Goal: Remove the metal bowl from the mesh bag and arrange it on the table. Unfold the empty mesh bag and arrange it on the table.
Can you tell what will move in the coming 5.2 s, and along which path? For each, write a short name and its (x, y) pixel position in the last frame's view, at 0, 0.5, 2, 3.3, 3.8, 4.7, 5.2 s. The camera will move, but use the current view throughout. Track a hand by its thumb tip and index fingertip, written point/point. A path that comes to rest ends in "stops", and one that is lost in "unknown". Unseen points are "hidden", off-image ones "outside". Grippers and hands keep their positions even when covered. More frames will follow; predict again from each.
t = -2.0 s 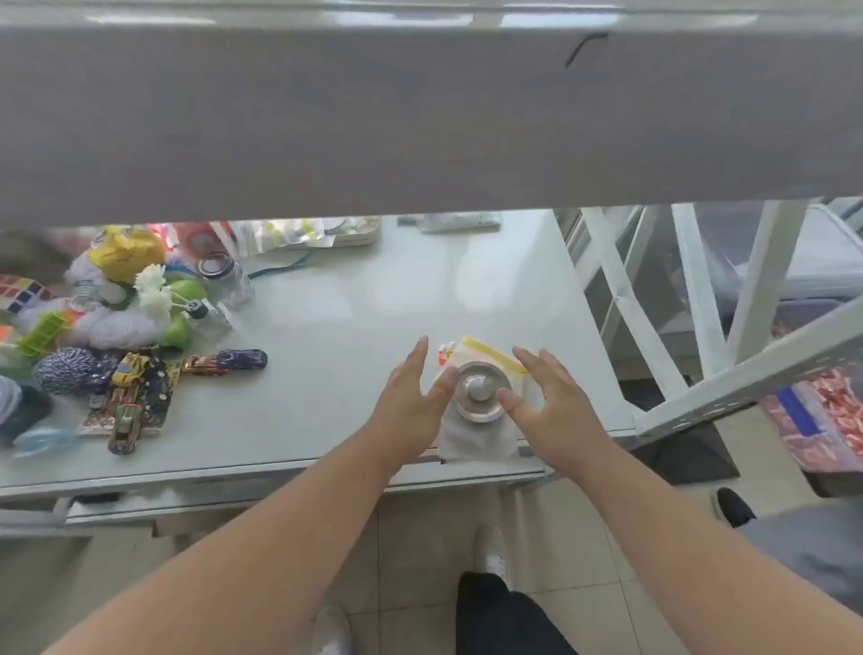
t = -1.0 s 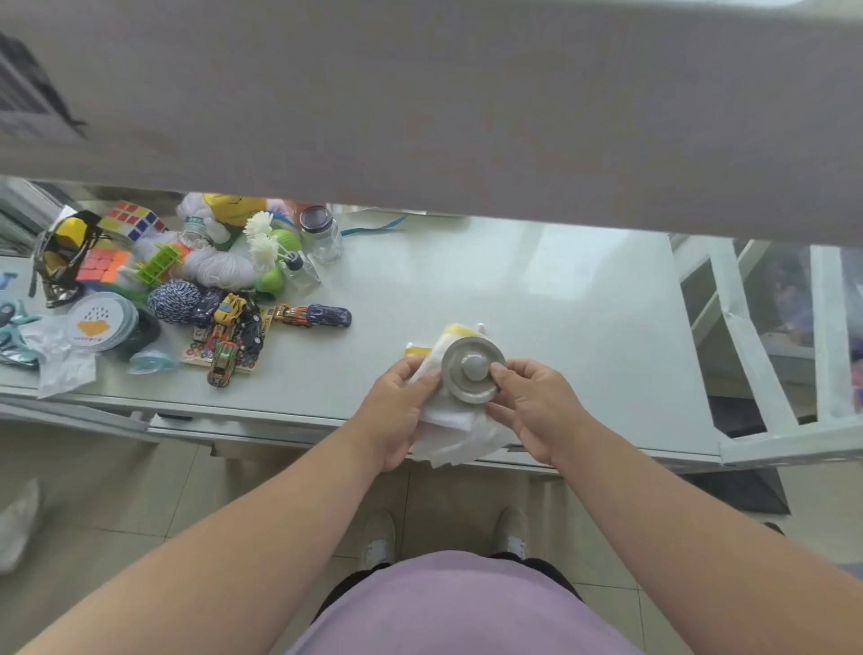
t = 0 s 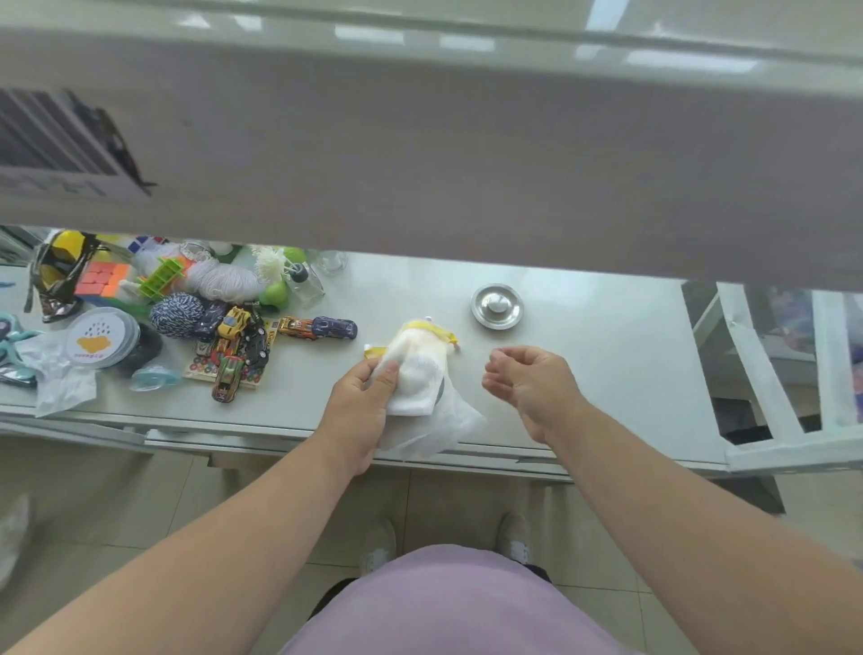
small metal bowl: hidden (426, 406) (498, 352) stops
small mesh bag with yellow trim: (417, 367) (418, 365) (412, 382) (395, 393) (436, 381) (579, 351) (574, 332)
left hand: (396, 359)/(406, 360) (388, 359)/(410, 370) (391, 380)/(402, 380) (377, 395)/(383, 381) (422, 392)/(431, 369) (522, 370)/(524, 341) (527, 379)/(524, 327)
right hand: (492, 356)/(494, 360) (449, 393)/(450, 403) (440, 397)/(435, 403) (521, 409)/(526, 419) (459, 372)/(459, 381) (607, 328)/(601, 326) (608, 308)/(612, 308)

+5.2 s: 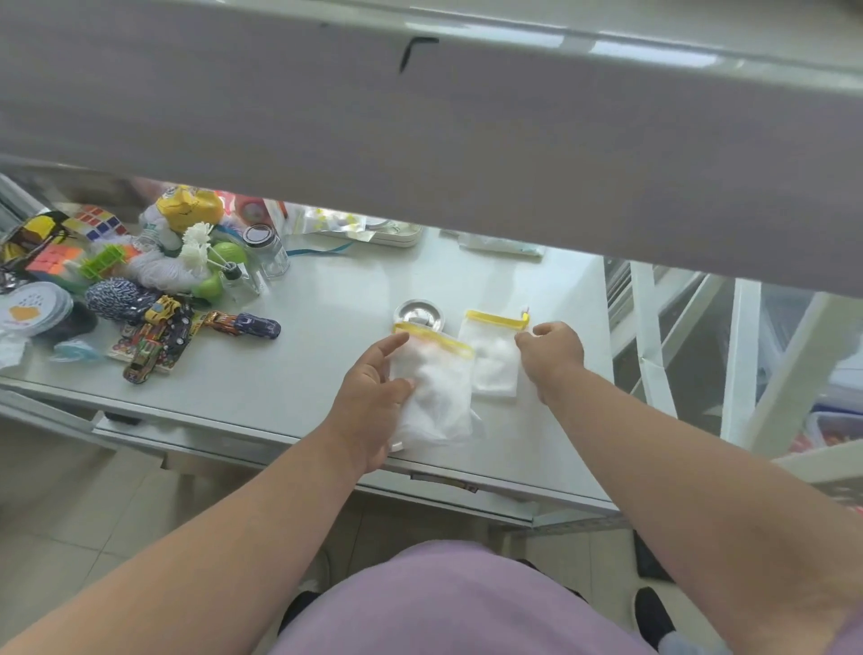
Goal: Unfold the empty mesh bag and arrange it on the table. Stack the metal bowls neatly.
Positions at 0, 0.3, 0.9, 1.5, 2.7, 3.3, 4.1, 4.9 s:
small metal bowl: (419, 316) (419, 316) (419, 316) (419, 316) (419, 316) (419, 316) (419, 316) (404, 303)
large mesh bag with yellow trim: (434, 385) (451, 390) (517, 384) (558, 360) stops
mesh bag with orange trim: hidden hidden (435, 402) (433, 416) (475, 432) stops
mesh bag with pink trim: hidden hidden hidden hidden (400, 417) (556, 444) stops
left hand: (411, 386)/(412, 334) (433, 385)/(426, 325) (416, 385)/(429, 347) (415, 396)/(427, 355) (403, 404)/(416, 359) (527, 425)/(545, 395) (358, 374)/(373, 342) (373, 333)/(388, 307)
right hand: (521, 333)/(529, 335) (474, 358)/(468, 369) (562, 353)/(552, 350) (576, 333)/(601, 319) (505, 398)/(521, 392) (598, 421)/(598, 397) (410, 361)/(409, 354) (398, 329)/(402, 314)

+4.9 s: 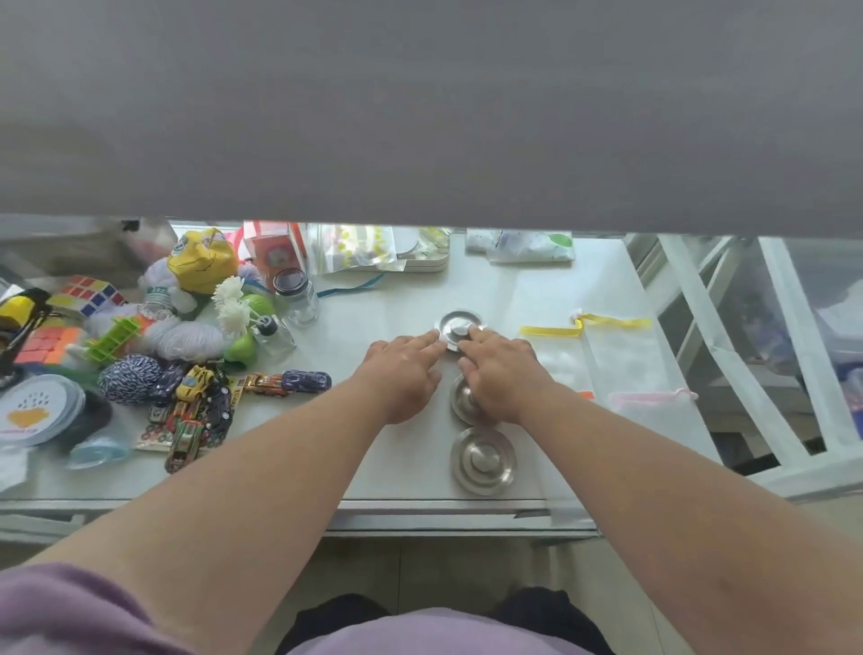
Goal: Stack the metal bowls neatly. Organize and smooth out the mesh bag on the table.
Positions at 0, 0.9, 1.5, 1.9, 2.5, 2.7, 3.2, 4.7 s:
small metal bowl: (472, 400) (459, 384) stops
small metal bowl: (483, 461) (483, 461) (483, 461) (473, 458) (465, 460) (465, 459) (471, 456) (471, 456)
left hand: (437, 367)/(442, 336) (436, 421)/(450, 395) (440, 438)/(450, 402) (438, 504)/(457, 473) (433, 503)/(450, 472) (435, 505)/(449, 475) (467, 472)/(475, 442) (526, 343)/(519, 312)
right hand: (465, 358)/(459, 342) (487, 423)/(465, 390) (494, 432)/(471, 393) (499, 509)/(477, 460) (490, 508)/(468, 458) (491, 510)/(469, 461) (542, 459)/(527, 413) (586, 347)/(567, 313)

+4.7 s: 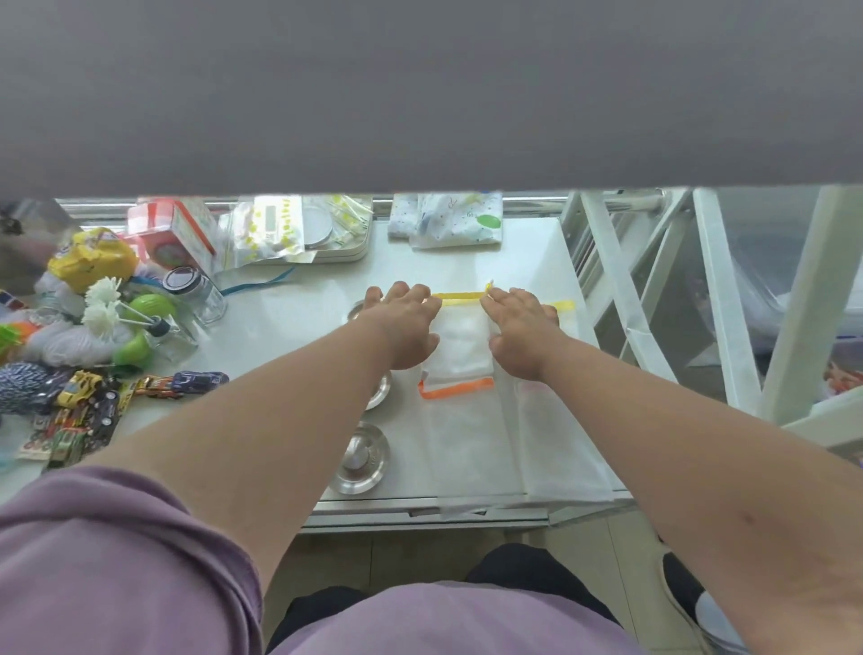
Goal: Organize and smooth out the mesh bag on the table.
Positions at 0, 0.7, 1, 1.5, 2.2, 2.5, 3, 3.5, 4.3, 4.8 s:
large mesh bag with yellow trim: (550, 338) (540, 332) (537, 326) (538, 333) stops
left hand: (433, 333)/(433, 301) (521, 360)/(528, 338) (522, 354)/(511, 321) (525, 364)/(519, 330) (426, 461)/(436, 421) (419, 462)/(432, 421) (504, 466)/(519, 420) (517, 486)/(532, 455) (514, 484)/(532, 444) (514, 475)/(531, 430)
right hand: (498, 335)/(483, 299) (552, 356)/(556, 338) (551, 344)/(560, 318) (548, 349)/(557, 320) (471, 474)/(468, 433) (465, 476)/(465, 432) (546, 503)/(548, 448) (556, 525)/(547, 485) (536, 500)/(543, 450) (530, 501)/(541, 446)

